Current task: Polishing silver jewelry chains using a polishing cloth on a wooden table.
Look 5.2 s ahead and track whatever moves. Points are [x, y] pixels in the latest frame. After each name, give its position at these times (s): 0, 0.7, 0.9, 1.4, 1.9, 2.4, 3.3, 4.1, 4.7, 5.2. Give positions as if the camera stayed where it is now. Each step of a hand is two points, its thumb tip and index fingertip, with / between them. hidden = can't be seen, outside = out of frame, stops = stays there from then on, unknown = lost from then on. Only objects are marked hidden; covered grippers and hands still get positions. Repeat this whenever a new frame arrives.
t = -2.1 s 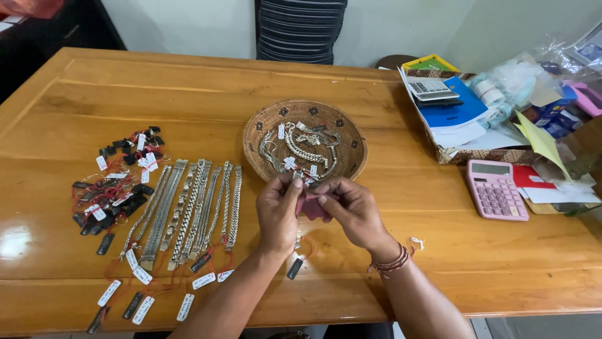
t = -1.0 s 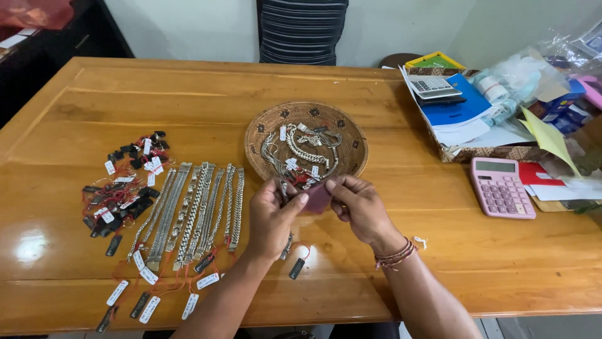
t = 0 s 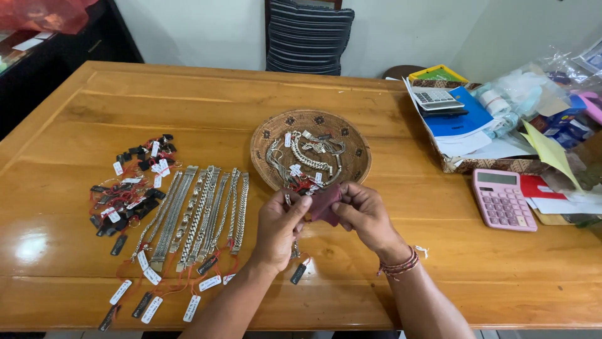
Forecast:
maroon polishing cloth: [324, 204] [319, 197] [319, 197] [320, 197] [319, 206] [322, 205] [322, 213] [317, 219] [327, 208] [320, 221]
silver chain bracelet with tag: [293, 226] [285, 230] [285, 229] [288, 193] [297, 228] [310, 229] [328, 234] [325, 236] [331, 236] [317, 238]
left hand: [310, 199]/[303, 201] [308, 195]/[299, 189] [305, 191]/[295, 186] [311, 199]/[302, 187] [303, 187]/[310, 185] [324, 185]/[328, 179] [322, 198]/[327, 198] [314, 195]/[313, 197] [326, 200]/[322, 208] [317, 194]/[312, 201]
right hand: [332, 205]/[330, 203] [323, 204]/[320, 187] [334, 195]/[328, 182] [325, 200]/[327, 183] [314, 210]/[321, 195] [318, 202]/[316, 206] [320, 203]/[319, 218] [315, 214]/[313, 225] [329, 198]/[326, 222] [316, 220]/[308, 213]

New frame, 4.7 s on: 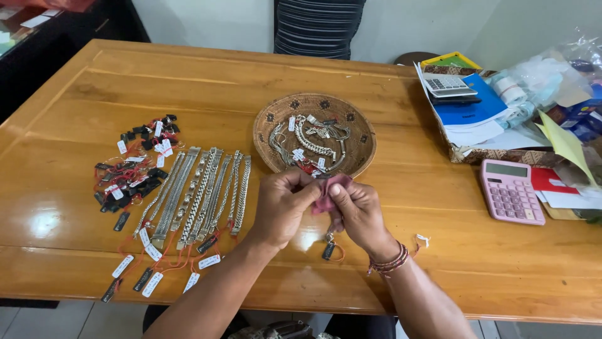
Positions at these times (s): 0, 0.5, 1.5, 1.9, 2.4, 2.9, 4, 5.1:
maroon polishing cloth: [328, 193] [321, 206] [329, 196] [323, 205] [323, 194] [322, 205] [330, 202] [314, 212]
silver chain bracelet with tag: [331, 221] [317, 224] [326, 215] [322, 222] [326, 220] [323, 212] [327, 225] [310, 201]
left hand: [328, 185]/[324, 193] [319, 178]/[313, 186] [321, 180]/[321, 192] [320, 189]/[320, 194] [310, 180]/[312, 181] [316, 179]/[322, 185] [315, 184]/[321, 193] [303, 179]/[307, 188]
right hand: [331, 183]/[327, 208] [317, 205]/[309, 197] [328, 198]/[313, 206] [322, 196]/[309, 211] [325, 187]/[319, 179] [327, 191]/[323, 188] [329, 194]/[320, 207] [309, 210]/[308, 204]

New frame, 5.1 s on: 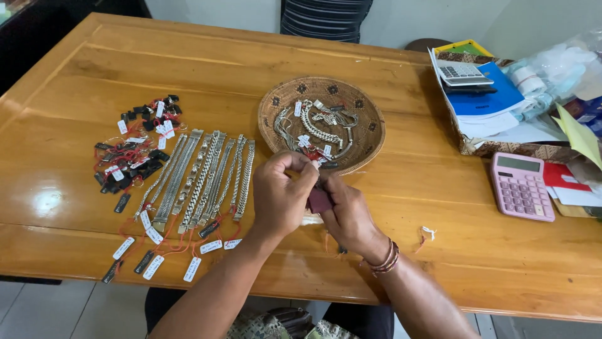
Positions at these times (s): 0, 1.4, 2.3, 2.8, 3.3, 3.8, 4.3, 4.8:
maroon polishing cloth: [319, 200] [339, 178] [324, 193] [320, 195] [329, 185] [320, 199] [317, 205] [321, 195]
silver chain bracelet with tag: [316, 188] [321, 192] [319, 192] [323, 202] [322, 213] [319, 205] [314, 187] [327, 216]
left hand: [310, 164]/[313, 174] [308, 161]/[311, 168] [302, 156]/[311, 159] [321, 163]/[320, 159] [326, 169]/[330, 175] [313, 163]/[321, 168] [309, 155]/[313, 163] [321, 171]/[317, 171]
right hand: [314, 197]/[313, 191] [329, 191]/[320, 199] [323, 193]/[318, 193] [314, 188]/[312, 193] [319, 177]/[319, 194] [312, 193]/[308, 196] [307, 203]/[307, 195] [324, 186]/[317, 192]

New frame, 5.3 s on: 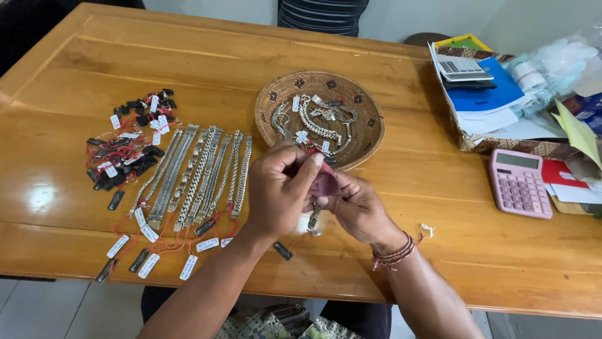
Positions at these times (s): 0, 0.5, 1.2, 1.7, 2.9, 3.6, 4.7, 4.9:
maroon polishing cloth: [323, 184] [322, 181] [322, 191] [321, 186] [316, 198] [318, 177] [316, 223] [324, 202]
silver chain bracelet with tag: [315, 207] [324, 207] [313, 185] [317, 187] [318, 172] [322, 178] [295, 174] [312, 209]
left hand: [315, 154]/[313, 171] [314, 164]/[315, 184] [303, 133]/[312, 146] [300, 159]/[322, 192] [319, 154]/[334, 167] [323, 150]/[336, 157] [302, 148]/[320, 146] [319, 171]/[338, 169]
right hand: [305, 196]/[302, 193] [316, 177]/[308, 195] [314, 187]/[312, 194] [317, 180]/[314, 188] [318, 184]/[315, 192] [324, 171]/[318, 177] [310, 221]/[319, 215] [307, 199]/[322, 191]

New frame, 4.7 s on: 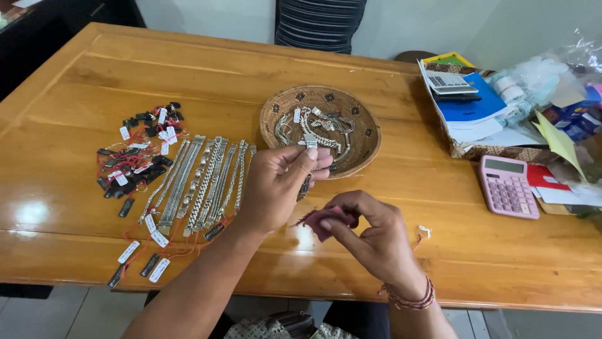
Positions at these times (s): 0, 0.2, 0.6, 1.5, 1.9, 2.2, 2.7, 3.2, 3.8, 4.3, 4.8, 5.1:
maroon polishing cloth: [327, 221] [333, 203] [343, 219] [347, 215] [345, 222] [347, 225] [341, 236] [349, 222] [344, 223] [327, 235] [322, 241] [329, 236]
silver chain bracelet with tag: [307, 177] [323, 210] [340, 201] [337, 221] [333, 217] [338, 213] [339, 217] [338, 219] [337, 211] [327, 218] [322, 220] [321, 218]
left hand: [315, 152]/[329, 152] [330, 173]/[345, 172] [346, 191]/[360, 195] [341, 191]/[347, 218] [340, 197]/[345, 227] [338, 199]/[353, 216] [337, 196]/[351, 208] [343, 200]/[358, 211] [339, 191]/[354, 192] [321, 180]/[340, 185] [326, 189]/[335, 180] [320, 187]/[330, 181]
right hand: [322, 220]/[330, 214] [317, 200]/[331, 193] [333, 213]/[326, 205] [340, 206]/[330, 228] [339, 208]/[329, 228] [336, 216]/[326, 224] [342, 221]/[335, 240] [340, 222]/[335, 230] [346, 218]/[333, 233] [323, 233]/[317, 225] [323, 241]/[317, 226] [321, 241]/[312, 236]

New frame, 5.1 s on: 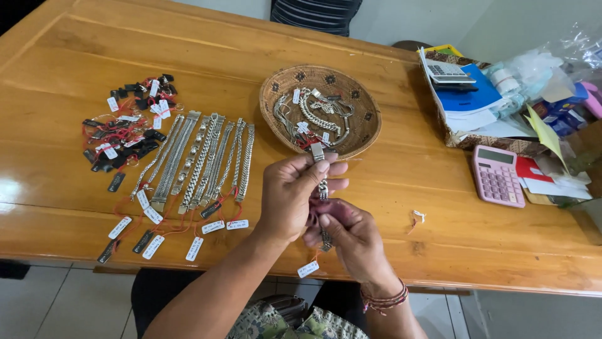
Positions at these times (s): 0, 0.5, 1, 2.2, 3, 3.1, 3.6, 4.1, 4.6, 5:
maroon polishing cloth: [331, 213] [321, 221] [330, 211] [332, 212] [327, 214] [326, 214] [331, 202] [321, 210] [324, 220] [325, 218]
silver chain bracelet with tag: [324, 195] [320, 194] [324, 191] [326, 190] [323, 182] [320, 180] [320, 172] [316, 173] [314, 166] [315, 165]
left hand: [326, 163]/[335, 157] [321, 160]/[330, 151] [325, 166]/[333, 157] [325, 160]/[333, 149] [322, 131]/[330, 122] [319, 127]/[327, 118] [321, 121]/[328, 113] [316, 115]/[324, 107] [314, 105]/[321, 93] [314, 102]/[321, 91]
right hand: [322, 217]/[314, 213] [320, 223]/[309, 208] [331, 207]/[322, 225] [329, 210]/[318, 211] [315, 215]/[307, 204] [319, 216]/[309, 206] [329, 199]/[312, 214] [315, 218]/[305, 217] [315, 234]/[304, 215] [314, 235]/[303, 208]

